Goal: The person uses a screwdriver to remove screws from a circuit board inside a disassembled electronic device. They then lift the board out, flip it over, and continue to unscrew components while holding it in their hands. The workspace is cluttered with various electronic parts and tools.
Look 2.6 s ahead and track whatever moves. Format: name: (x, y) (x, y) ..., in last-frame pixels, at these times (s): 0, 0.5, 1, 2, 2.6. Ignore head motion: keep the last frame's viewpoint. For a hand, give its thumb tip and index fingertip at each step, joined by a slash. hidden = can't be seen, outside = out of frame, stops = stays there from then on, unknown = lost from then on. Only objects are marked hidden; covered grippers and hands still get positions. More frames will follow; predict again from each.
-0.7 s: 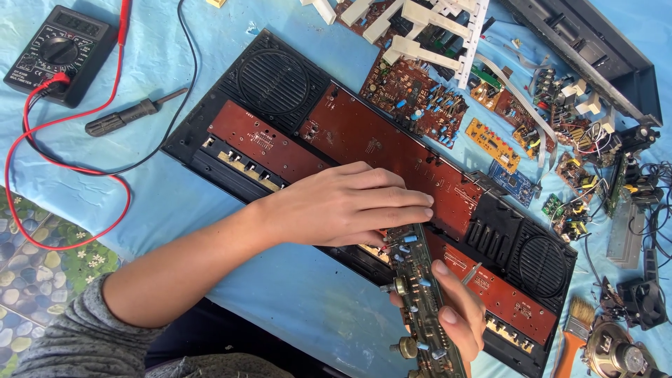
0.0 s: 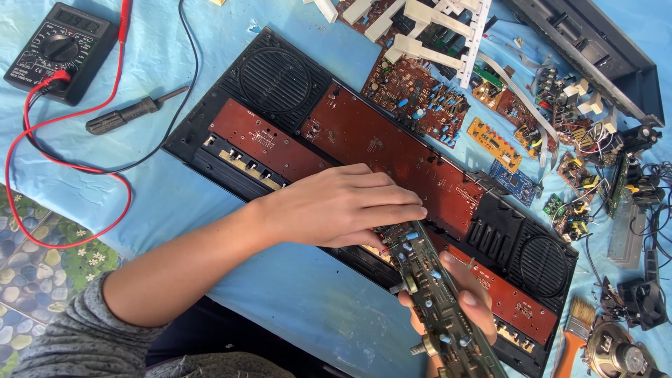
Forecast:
long green circuit board with knobs: (446, 317) (474, 306) (481, 305) (503, 293) (502, 296)
left hand: (388, 257)/(421, 211) (396, 259)/(423, 212) (395, 263)/(422, 219) (401, 247)/(417, 217) (402, 251)/(410, 225)
right hand: (464, 296)/(451, 259) (452, 290)/(486, 269) (441, 305)/(496, 279) (462, 288)/(514, 258) (459, 294)/(509, 265)

